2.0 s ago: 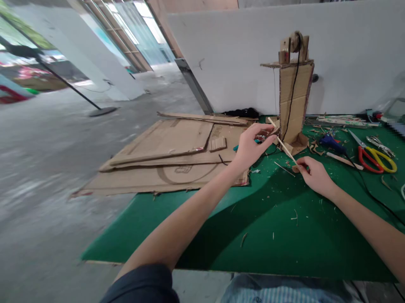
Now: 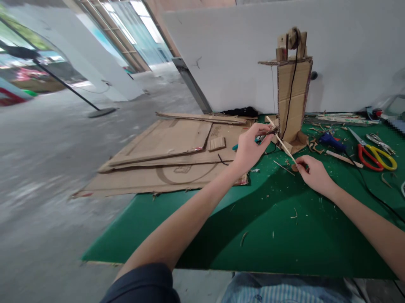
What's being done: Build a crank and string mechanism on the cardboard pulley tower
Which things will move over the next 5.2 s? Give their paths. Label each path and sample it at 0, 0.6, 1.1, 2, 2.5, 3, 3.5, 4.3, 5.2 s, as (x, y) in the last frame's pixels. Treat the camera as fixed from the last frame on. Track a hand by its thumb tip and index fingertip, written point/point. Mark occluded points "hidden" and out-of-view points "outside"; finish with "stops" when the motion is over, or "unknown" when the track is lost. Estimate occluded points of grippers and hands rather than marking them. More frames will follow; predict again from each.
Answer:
wooden stick with cardboard crank: (282, 142) (286, 139) (280, 145) (292, 141) (291, 141) (296, 141) (293, 142) (289, 144) (289, 144)
left hand: (270, 136)/(270, 132) (241, 117)/(241, 123) (272, 134)/(266, 125) (282, 141)/(276, 136) (277, 139)/(276, 141) (227, 115)/(225, 123) (281, 144)/(291, 132) (279, 142)/(288, 135) (278, 142)/(285, 133)
right hand: (298, 165)/(295, 167) (303, 162)/(300, 163) (300, 165)/(297, 165) (305, 156)/(300, 157) (305, 156)/(300, 157) (302, 158)/(295, 157) (301, 159)/(295, 159) stops

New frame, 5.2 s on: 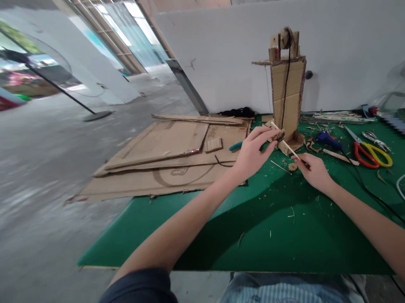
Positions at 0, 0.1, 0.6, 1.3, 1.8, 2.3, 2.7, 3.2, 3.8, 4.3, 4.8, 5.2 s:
wooden stick with cardboard crank: (285, 143) (285, 143) (285, 143) (284, 145) (288, 139) (282, 143) (281, 144) (280, 144) (281, 145) (280, 146) (279, 151) (278, 152)
left hand: (274, 142)/(280, 133) (274, 142)/(280, 136) (273, 142)/(273, 140) (272, 141)/(273, 140) (258, 139)/(254, 147) (277, 146)/(273, 120) (276, 143)/(272, 128) (274, 144)/(267, 123) (272, 147)/(281, 143) (272, 147)/(279, 143) (274, 152)/(277, 149) (271, 150)/(274, 150)
right hand: (295, 159)/(291, 160) (295, 159)/(291, 161) (295, 161)/(290, 162) (295, 162)/(289, 163) (297, 159)/(293, 160) (297, 160)/(292, 164) (296, 160)/(292, 165) (295, 161)/(291, 165) (295, 161)/(291, 166) (295, 162)/(291, 167) (295, 163)/(291, 169) (295, 163)/(292, 160)

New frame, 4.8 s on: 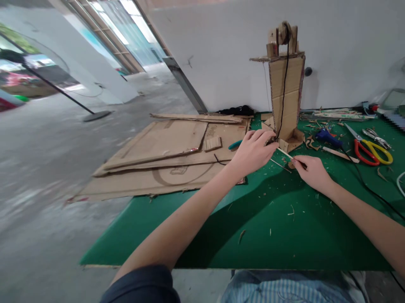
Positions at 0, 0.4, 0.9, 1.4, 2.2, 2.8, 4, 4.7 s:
wooden stick with cardboard crank: (278, 149) (277, 150) (274, 147) (269, 150) (262, 155) (261, 156) (262, 161) (262, 160)
left hand: (273, 150)/(276, 147) (270, 148)/(273, 148) (266, 148)/(269, 139) (259, 152)/(260, 155) (258, 159)/(256, 165) (258, 162)/(256, 167) (259, 167)/(255, 171) (259, 165)/(255, 170)
right hand: (294, 161)/(291, 167) (294, 161)/(291, 158) (298, 159)/(295, 160) (295, 160)/(294, 147) (290, 154)/(287, 145) stops

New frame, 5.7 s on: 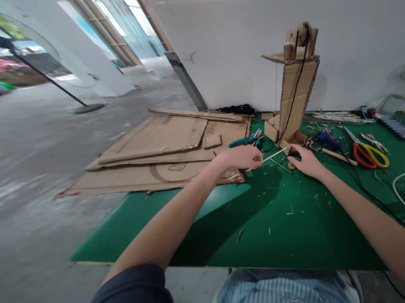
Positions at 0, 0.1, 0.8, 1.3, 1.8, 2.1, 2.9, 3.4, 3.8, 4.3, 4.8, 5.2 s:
wooden stick with cardboard crank: (263, 161) (264, 161) (264, 167) (265, 169) (270, 159) (267, 160) (267, 156) stops
small cardboard disc: (291, 166) (291, 166) (291, 166) hidden hidden hidden (300, 164) (301, 153) (297, 158) (298, 150) (296, 149) (293, 149)
cardboard pulley tower: (297, 93) (297, 93) (297, 93) (295, 94) (287, 87) (291, 91) stops
left hand: (260, 165)/(257, 169) (261, 165)/(257, 169) (279, 156)/(274, 164) (280, 155)/(276, 163) (271, 157)/(273, 157) (269, 159)/(267, 161) (274, 154)/(274, 156) (273, 155)/(274, 160) stops
right hand: (289, 158)/(286, 147) (289, 158)/(286, 147) (290, 155)/(287, 146) (289, 158)/(282, 151) (286, 161)/(278, 151) (285, 161)/(278, 152) (295, 165)/(298, 164) (302, 154)/(298, 151) (294, 163)/(299, 158) (299, 154)/(298, 152) (297, 154)/(296, 146) (295, 155)/(291, 147)

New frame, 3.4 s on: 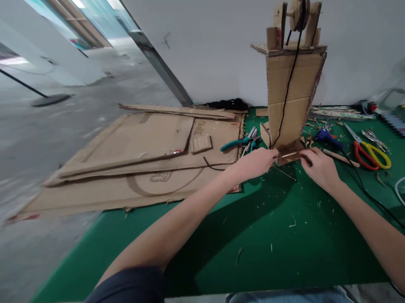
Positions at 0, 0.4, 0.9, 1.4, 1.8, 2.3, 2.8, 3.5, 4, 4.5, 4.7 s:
small cardboard disc: (303, 157) (299, 162) (299, 154) (298, 153) (294, 153) (286, 155) (296, 152) stops
left hand: (273, 160)/(273, 165) (271, 161)/(272, 165) (272, 161)/(273, 165) (272, 160)/(273, 166) (272, 160)/(274, 167) (271, 159)/(272, 164) (274, 157)/(273, 165) (264, 160)/(258, 167) (265, 162)/(261, 170) (264, 164)/(260, 171) (269, 161)/(262, 171)
right hand: (304, 158)/(299, 154) (295, 168)/(300, 162) (300, 158)/(299, 155) (298, 157)/(296, 148) (296, 158)/(291, 149) (297, 157)/(294, 146) (301, 155)/(296, 150) stops

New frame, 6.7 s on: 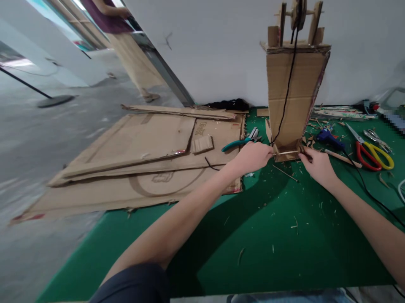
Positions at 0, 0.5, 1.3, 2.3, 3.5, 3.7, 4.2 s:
wooden stick with cardboard crank: (275, 154) (281, 153) (283, 153) (284, 153) (284, 154) (284, 155) (287, 152)
left hand: (272, 155)/(269, 161) (273, 156)/(271, 154) (277, 162)/(278, 157) (277, 155)/(279, 155) (278, 158)/(281, 156) (277, 158)/(282, 156) (285, 159)/(287, 155)
right hand: (301, 155)/(298, 151) (303, 158)/(298, 149) (305, 155)/(303, 157) (307, 155)/(306, 154) (308, 155)/(306, 160) (308, 155)/(307, 160) (304, 155)/(298, 145)

